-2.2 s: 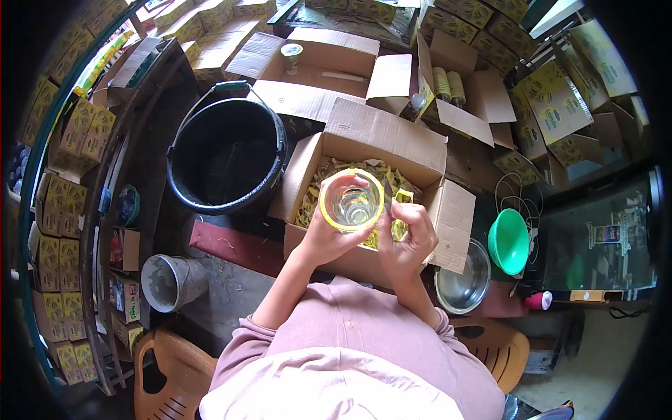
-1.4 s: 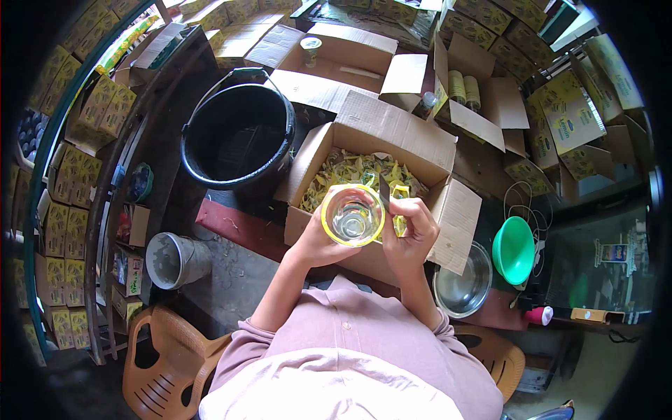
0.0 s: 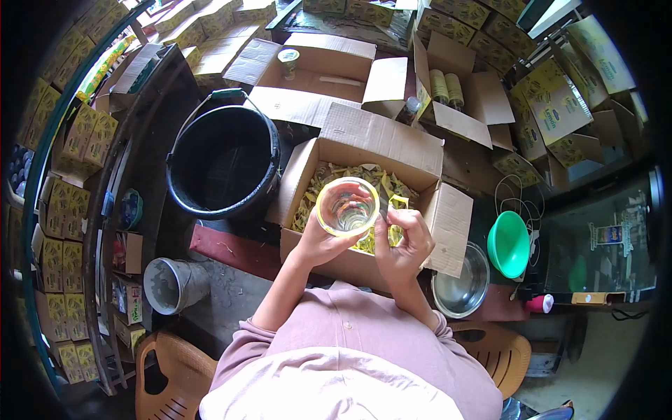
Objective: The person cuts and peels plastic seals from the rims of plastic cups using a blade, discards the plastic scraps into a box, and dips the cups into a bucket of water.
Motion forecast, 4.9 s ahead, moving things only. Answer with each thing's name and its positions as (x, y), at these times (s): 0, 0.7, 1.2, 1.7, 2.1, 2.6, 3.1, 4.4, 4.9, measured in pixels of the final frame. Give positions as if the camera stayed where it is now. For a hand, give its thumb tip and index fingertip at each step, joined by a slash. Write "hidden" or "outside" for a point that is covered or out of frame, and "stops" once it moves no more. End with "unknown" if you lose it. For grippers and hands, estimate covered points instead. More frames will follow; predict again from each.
clear plastic cup: (348, 209) (352, 219) (342, 217) (325, 218) (337, 226) (346, 226) stops
small metal blade: (383, 201) (382, 198) (390, 188) (390, 207) (369, 221) (383, 202) (379, 212) (376, 210) (378, 206)
yellow plastic seal strip: (397, 208) (397, 200) (404, 194) hidden hidden hidden hidden hidden hidden
left hand: (367, 233)/(355, 185) (363, 242)/(365, 200) (352, 241)/(353, 194) (327, 236)/(334, 193) (357, 250)/(349, 204) (363, 253)/(363, 211) (357, 251)/(353, 201) (358, 249)/(356, 201) (359, 250)/(360, 203)
right hand: (379, 218)/(387, 217) (382, 214)/(388, 209) (387, 200)/(394, 190) (390, 220)/(396, 207) (370, 233)/(375, 226) (381, 218)/(388, 212) (374, 228)/(381, 224) stops

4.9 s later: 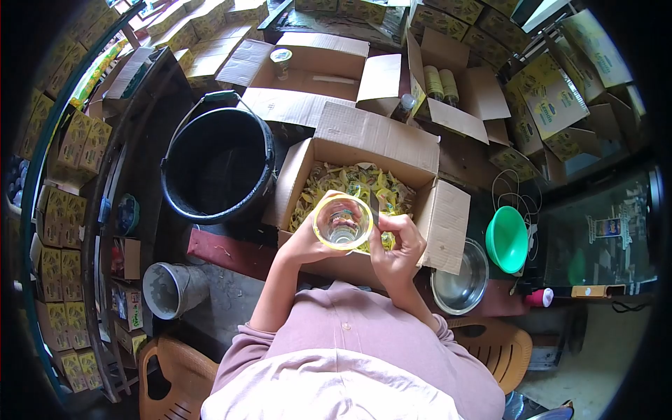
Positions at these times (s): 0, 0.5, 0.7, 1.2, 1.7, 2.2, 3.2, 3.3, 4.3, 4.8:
clear plastic cup: (343, 224) (327, 218) (320, 224) (273, 200) (210, 174) (201, 184) (416, 94) (401, 106) (407, 103) (407, 103)
small metal blade: (375, 209) (407, 217) (415, 220) (420, 262) (420, 255) (417, 263) stops
left hand: (357, 252)/(357, 204) (336, 221)/(332, 191) (309, 208)/(325, 193) (245, 180)/(275, 170) (196, 176)/(210, 163) (196, 185)/(215, 170) (188, 185)/(182, 183) (187, 185)/(182, 184) (182, 184)/(182, 188) (185, 177)/(183, 182)
right hand: (374, 226)/(380, 222) (391, 216)/(392, 193) (414, 233)/(424, 216) (415, 263)/(432, 254) (421, 259)/(444, 258) (195, 207)/(195, 176) (412, 92)/(426, 90) (405, 108)/(414, 105) (291, 77)/(289, 54) (279, 75)/(284, 63)

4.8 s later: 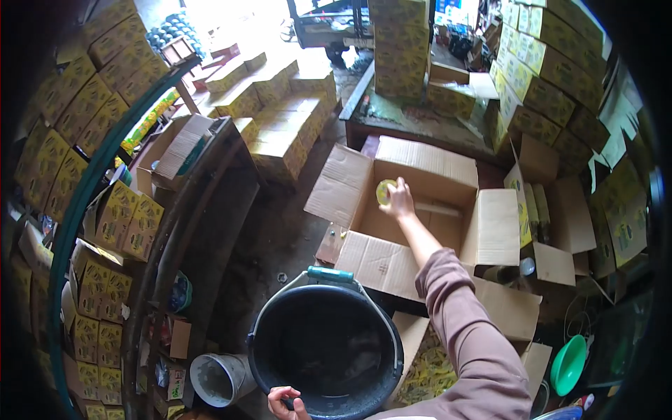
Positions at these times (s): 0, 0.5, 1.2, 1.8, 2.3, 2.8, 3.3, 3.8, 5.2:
small metal blade: outside outside outside (499, 415) outside outside outside outside outside
clear plastic cup with yellow lemon lid: (387, 193) (480, 298) outside outside (451, 416) (454, 413) (454, 410) (444, 405) (324, 413)
left hand: (301, 399)/(290, 389) (316, 410)/(291, 405) outside outside outside/(446, 416) outside/(451, 414) outside/(451, 408) (454, 417)/(440, 405) outside/(328, 409)
right hand: (382, 206)/(387, 190) (472, 327)/(495, 306) outside outside/(500, 415) outside outside outside outside outside

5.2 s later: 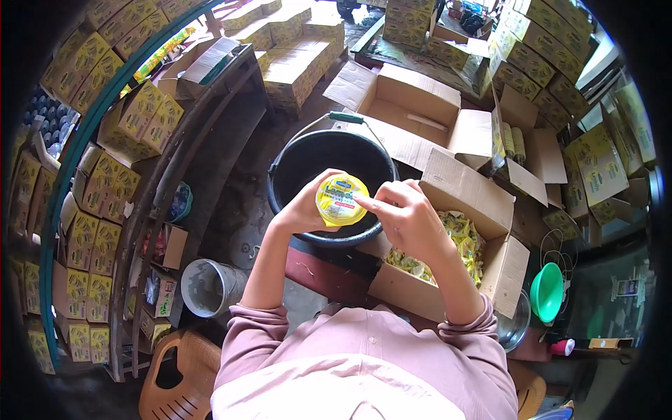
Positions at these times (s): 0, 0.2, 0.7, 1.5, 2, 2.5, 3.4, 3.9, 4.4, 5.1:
small metal blade: (348, 199) (344, 188) (348, 186) (387, 192) (425, 233) (435, 240) (472, 277) (484, 284) (502, 274) (509, 289)
clear plastic cup with yellow lemon lid: (341, 201) (339, 190) (341, 187) (329, 179) (307, 180) (302, 168) (308, 176) (312, 198) (320, 215) (318, 213)
left hand: (343, 230)/(349, 178) (341, 219)/(346, 168) (343, 215)/(349, 168) (333, 198)/(336, 166) (321, 200)/(324, 171) (309, 189)/(311, 163) (318, 189)/(319, 157) (324, 217)/(311, 193) (327, 231)/(309, 215) (322, 228)/(309, 208)
right hand: (382, 215)/(359, 201) (375, 201)/(351, 188) (380, 200)/(357, 186) (413, 207)/(400, 197) (436, 248)/(433, 235) (445, 255)/(444, 243) (480, 291)/(481, 281) (490, 296)/(491, 287) (505, 287)/(509, 275) (510, 302)/(516, 292)

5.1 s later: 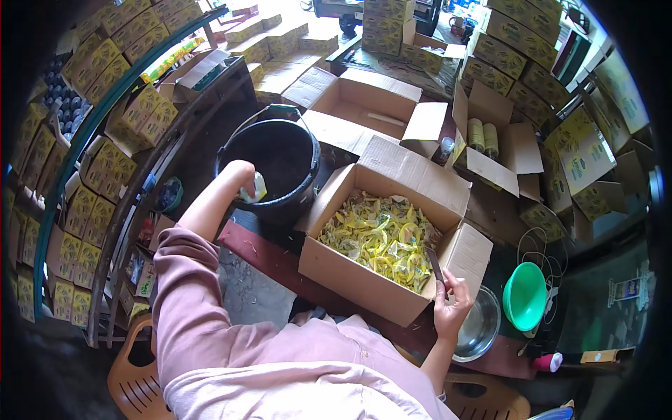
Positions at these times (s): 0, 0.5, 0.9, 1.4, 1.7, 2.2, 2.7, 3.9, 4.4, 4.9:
small metal blade: (436, 266) (440, 266) (437, 265) (441, 257) (422, 247) (414, 230) (409, 234) (418, 224) (413, 227) (413, 242)
clear plastic cup with yellow lemon lid: (250, 186) (253, 189) (249, 190) (256, 181) (330, 199) (392, 227) (390, 234) (399, 235) (402, 231) (401, 251)
left hand: (251, 198)/(245, 183) (251, 209)/(244, 196) (253, 206)/(241, 195) (269, 183)/(255, 147) (330, 203)/(322, 164) (397, 246)/(389, 205) (391, 257)/(393, 214) (403, 263)/(412, 221) (411, 250)/(405, 212) (399, 275)/(416, 252)
right hand: (440, 284)/(445, 270) (443, 281)/(449, 269) (440, 284)/(447, 272) (435, 275)/(449, 260) (415, 266)/(427, 251) (439, 242)/(435, 237) (429, 248)/(428, 238) (430, 231)/(430, 207) (431, 230)/(434, 204) (429, 241)/(434, 216)

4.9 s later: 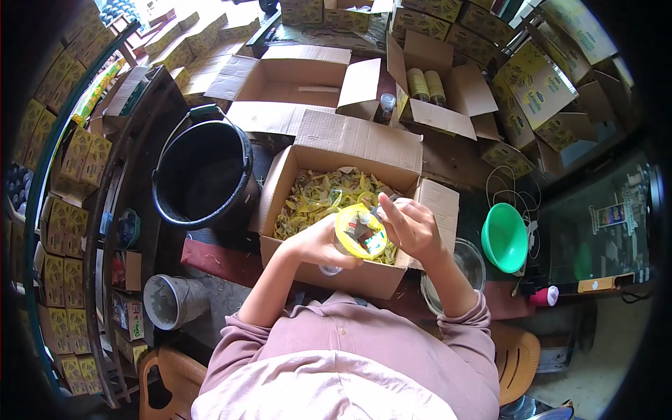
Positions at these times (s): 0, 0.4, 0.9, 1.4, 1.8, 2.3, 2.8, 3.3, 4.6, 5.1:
small metal blade: (365, 224) (371, 217) (367, 214) (367, 229) (369, 220) (369, 225) (367, 233) (367, 225) hidden (405, 195)
clear plastic cup with yellow lemon lid: (355, 236) (359, 236) (358, 218) (356, 232) (361, 228) (362, 230) (359, 248) (353, 249) (337, 195) (342, 199)
left hand: (359, 263)/(373, 232) (357, 266)/(376, 229) (368, 241)/(369, 207) (358, 260)/(371, 223) (364, 252)/(367, 214) (366, 257)/(372, 225) (361, 275)/(375, 251) (340, 268)/(371, 271) (346, 225)/(343, 173) (347, 224)/(337, 173)
right hand: (384, 217)/(382, 191) (389, 211)/(387, 186) (390, 207)/(384, 179) (390, 217)/(383, 189) (399, 216)/(390, 184) (396, 218)/(387, 189) (385, 226)/(380, 200) (380, 225)/(376, 194) (418, 227)/(405, 201) (408, 213)/(409, 200)

